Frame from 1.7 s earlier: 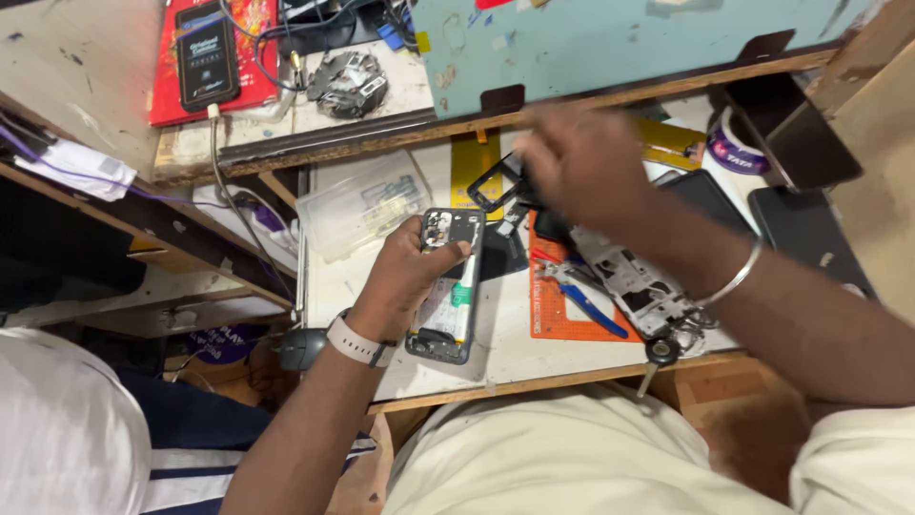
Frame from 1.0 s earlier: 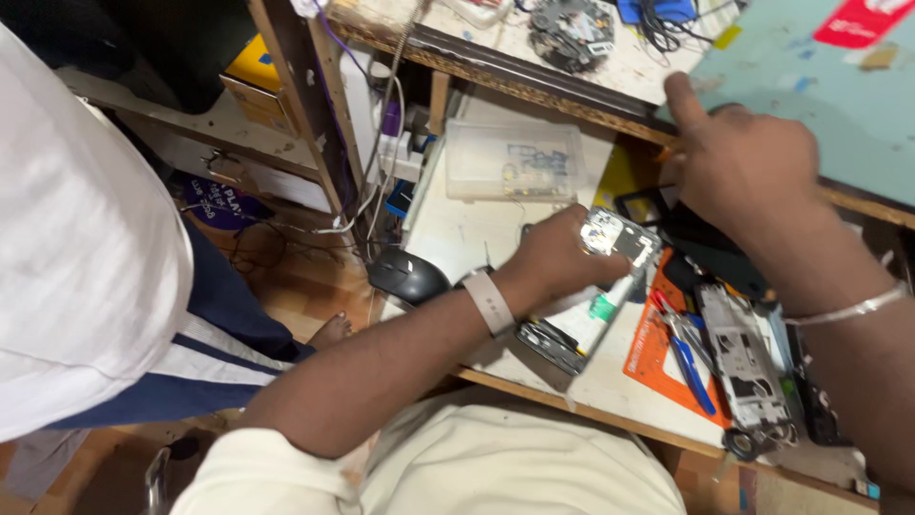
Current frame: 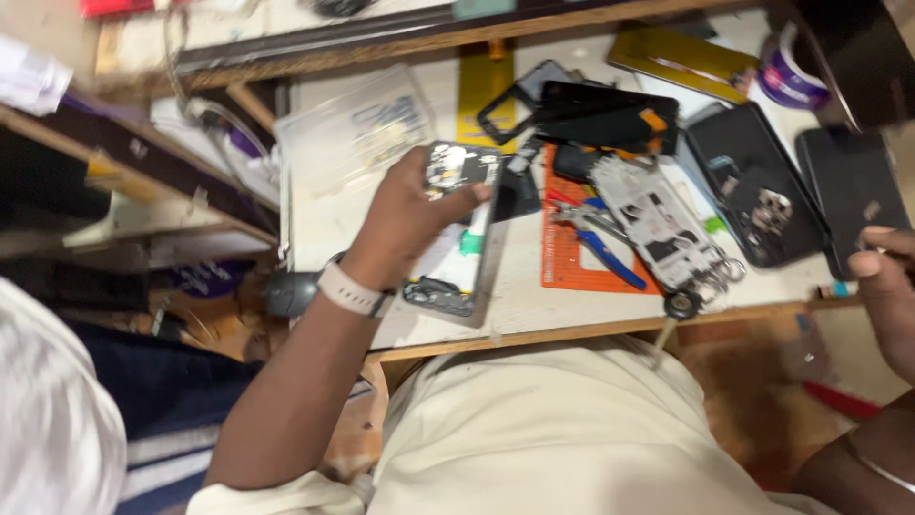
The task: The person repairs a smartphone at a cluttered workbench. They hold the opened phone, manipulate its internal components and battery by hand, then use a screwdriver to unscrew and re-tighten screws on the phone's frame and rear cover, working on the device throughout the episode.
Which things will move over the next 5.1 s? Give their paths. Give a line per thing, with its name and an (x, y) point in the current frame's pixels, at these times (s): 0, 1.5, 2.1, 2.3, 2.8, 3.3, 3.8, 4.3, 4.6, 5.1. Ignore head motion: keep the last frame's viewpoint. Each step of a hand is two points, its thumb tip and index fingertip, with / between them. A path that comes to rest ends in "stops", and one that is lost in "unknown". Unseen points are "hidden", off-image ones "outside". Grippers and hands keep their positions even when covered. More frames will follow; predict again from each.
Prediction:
opened smartphone with exposed battery: (452, 232) (369, 197) (415, 196) (438, 183) (454, 174) (449, 192) (454, 201) (463, 210) (464, 211) (410, 178)
white sliding desk tray: (579, 193) (586, 90) (582, 150) (586, 181) (581, 174) stops
left hand: (486, 193)/(465, 169) (401, 154)/(391, 134) (453, 163)/(433, 139) (480, 144)/(449, 114) (489, 141)/(438, 97) (480, 153)/(446, 131) (477, 164)/(453, 154) (488, 170)/(471, 161) (487, 174)/(473, 155) (424, 135)/(407, 123)
right hand: (864, 250)/(869, 243) (652, 192)/(680, 161) (673, 269)/(696, 243) (702, 308)/(728, 285) (478, 275)/(488, 251) (544, 118)/(559, 108) (522, 177)/(516, 152) (516, 189)/(511, 175) (518, 179)/(514, 156) (510, 209)/(507, 195)

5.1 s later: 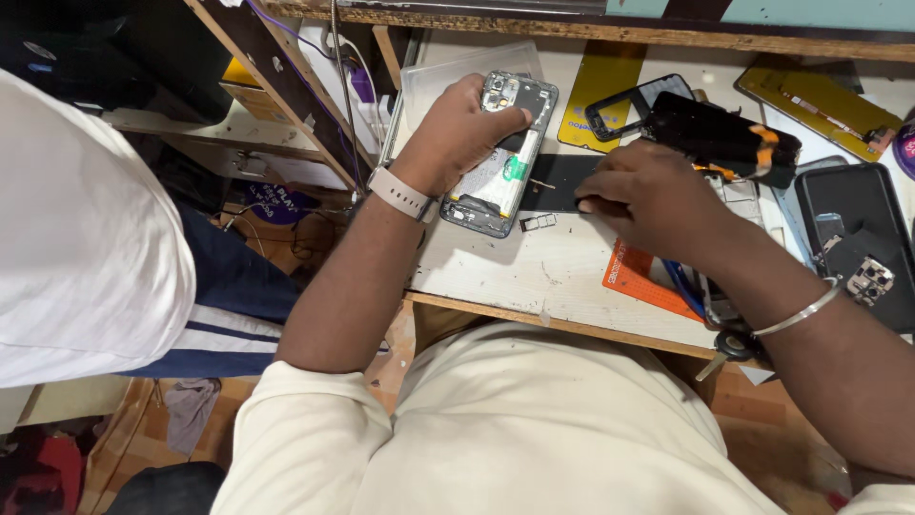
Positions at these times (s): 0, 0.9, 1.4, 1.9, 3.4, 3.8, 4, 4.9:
opened smartphone with exposed battery: (499, 154) (531, 218) (541, 234) (542, 234) (539, 255) (541, 254) (540, 244) (535, 240)
left hand: (525, 117)/(511, 103) (561, 206)/(571, 176) (572, 187)/(580, 198) (567, 195)/(564, 209) (575, 216)/(557, 230) (577, 210)/(567, 228) (571, 201)/(564, 217) (569, 196)/(557, 212)
right hand: (585, 208)/(586, 194) (611, 175)/(611, 165) (592, 194)/(595, 185) (608, 174)/(611, 169) (588, 204)/(586, 198) (602, 191)/(591, 185) (613, 184)/(607, 168) (600, 194)/(594, 174)

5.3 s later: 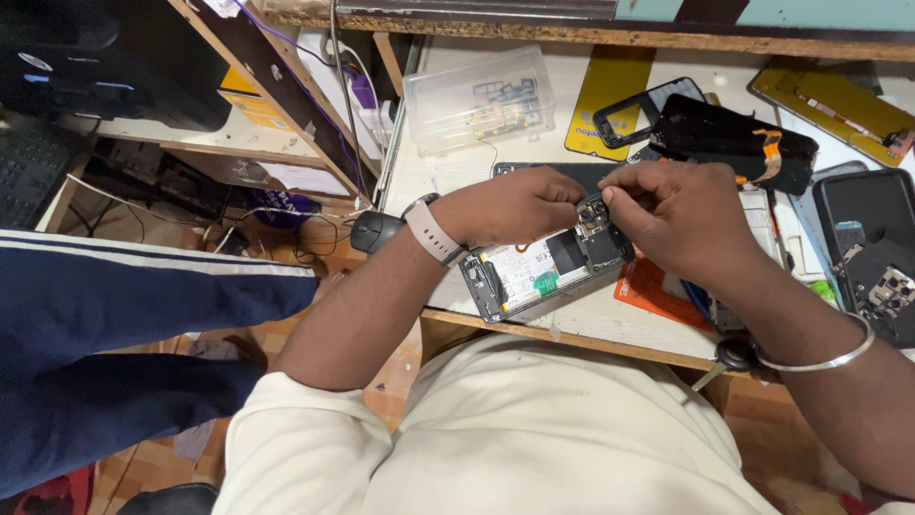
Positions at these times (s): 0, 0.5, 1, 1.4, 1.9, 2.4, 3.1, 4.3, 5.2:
opened smartphone with exposed battery: (545, 259) (547, 261) (549, 258) (553, 271) (552, 278) (550, 271) stops
silver precision screwdriver: hidden hidden hidden (464, 162) (467, 169) (669, 153) (650, 195) (642, 194) (650, 188)
left hand: (581, 218)/(569, 235) (581, 221)/(565, 238) (585, 212)/(571, 231) (588, 231)/(581, 236) (588, 240)/(582, 244) (584, 231)/(583, 232) (580, 232)/(590, 221) (581, 214)/(571, 232) (576, 213)/(571, 223)
right hand: (610, 195)/(606, 188) (611, 194)/(605, 194) (615, 174)/(616, 162) (523, 174)/(505, 153) (489, 153)/(490, 148) (663, 146)/(663, 134) (649, 193)/(666, 173) (614, 218)/(634, 188) (645, 199)/(656, 174)

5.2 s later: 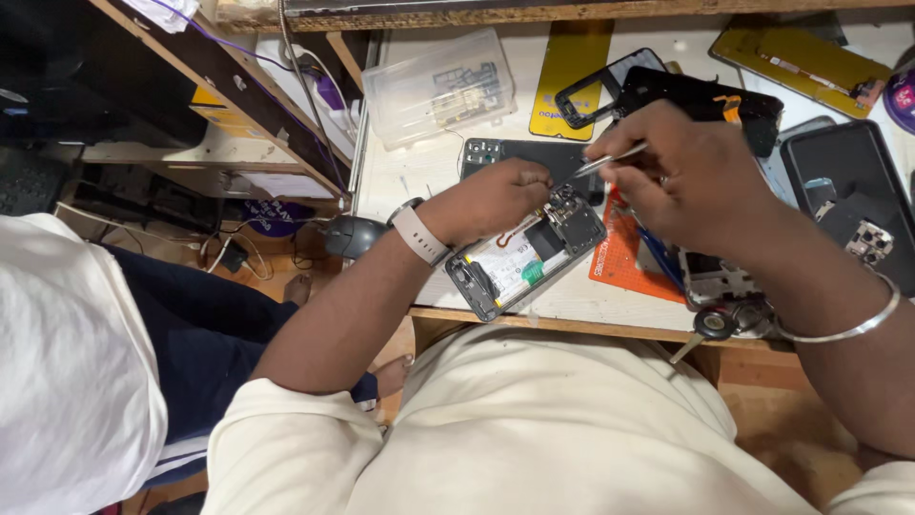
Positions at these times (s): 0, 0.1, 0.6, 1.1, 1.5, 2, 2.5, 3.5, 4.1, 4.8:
silver precision screwdriver: (612, 159) (620, 153) (620, 156) (608, 164) (614, 156) (609, 161) (626, 179) (601, 238) (600, 247) (603, 238)
right hand: (611, 171)/(618, 144) (623, 161)/(629, 136) (616, 167)/(621, 144) (594, 186)/(607, 148) (586, 180)/(599, 140) (585, 184)/(604, 144) (617, 197)/(621, 160) (605, 269)/(587, 225) (601, 276)/(610, 246) (596, 270)/(590, 229)

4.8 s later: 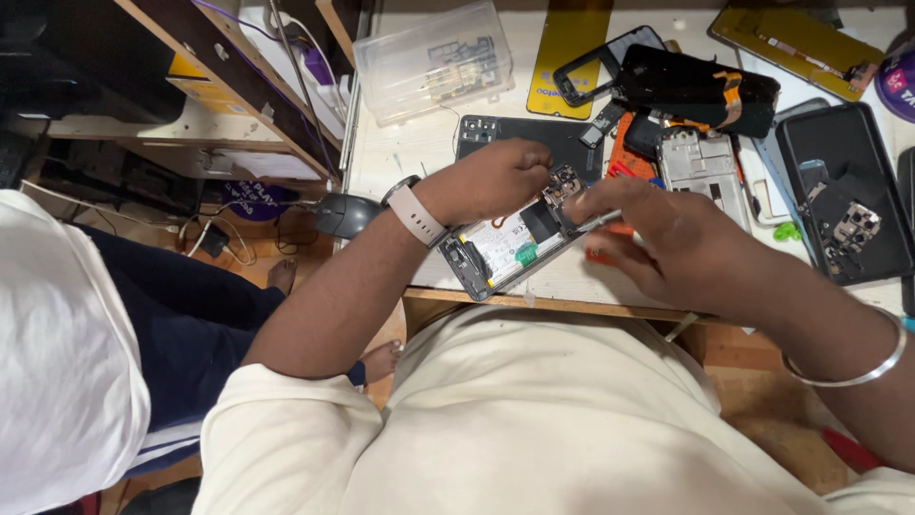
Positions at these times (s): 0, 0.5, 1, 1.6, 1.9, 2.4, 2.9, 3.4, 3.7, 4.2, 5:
opened smartphone with exposed battery: (516, 235) (517, 182) (521, 198) (523, 200) (524, 200) (524, 200) (523, 199) (515, 200) (518, 193) stops
silver precision screwdriver: (603, 219) (680, 122) (637, 145) (632, 150) (623, 156) (613, 161) (622, 153) (611, 154) (617, 142) (613, 143) (613, 136)
left hand: (546, 175)/(534, 191) (538, 153)/(539, 114) (542, 176)/(567, 126) (545, 177)/(568, 128) (544, 174)/(566, 127) (543, 173)/(564, 125) (542, 174)/(562, 127) (543, 170)/(560, 122) (546, 166)/(563, 121) (551, 164)/(565, 121) (563, 157)/(573, 111)
right hand: (594, 252)/(589, 210) (662, 135)/(694, 90) (629, 157)/(647, 120) (621, 165)/(636, 128) (606, 178)/(618, 141) (601, 186)/(606, 150) (604, 173)/(622, 139) (599, 177)/(611, 145) (596, 162)/(618, 135) (605, 166)/(612, 135) (598, 156)/(609, 121)

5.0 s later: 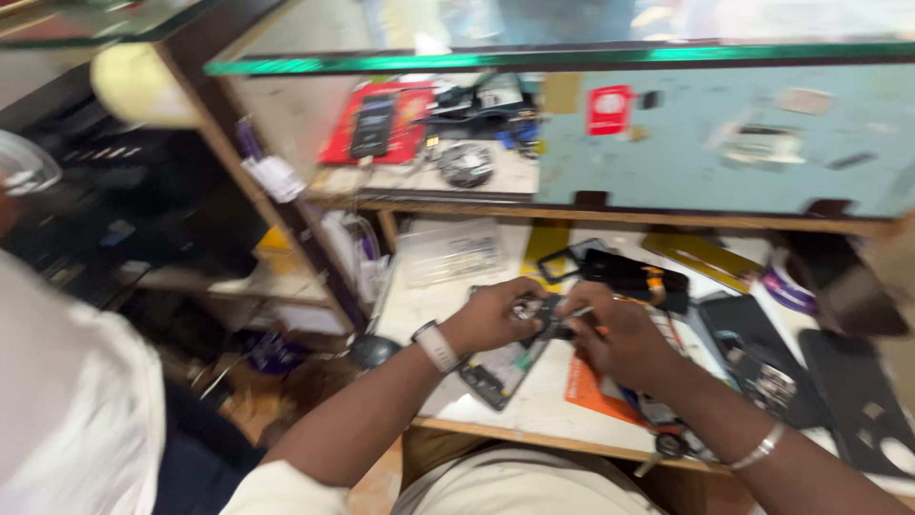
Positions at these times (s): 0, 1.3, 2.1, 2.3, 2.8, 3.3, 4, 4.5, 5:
opened smartphone with exposed battery: (510, 349) (503, 348) (532, 356) (531, 357) (506, 357) (503, 358) (524, 363) stops
silver precision screwdriver: (578, 312) (616, 350) (617, 310) (616, 310) (627, 345) (619, 350) (604, 318) stops
left hand: (544, 327)/(550, 295) (543, 313)/(516, 295) (551, 357)/(556, 337) (558, 367)/(558, 342) (541, 332)/(528, 329) (537, 348)/(528, 337) (551, 364)/(549, 352) (553, 358)/(555, 349) (539, 353)/(548, 317)
right hand: (569, 326)/(573, 302) (611, 365)/(599, 328) (613, 315)/(622, 285) (611, 311)/(622, 282) (621, 362)/(616, 323) (615, 364)/(610, 330) (602, 325)/(611, 297) (597, 327)/(609, 296) (594, 325)/(611, 296)

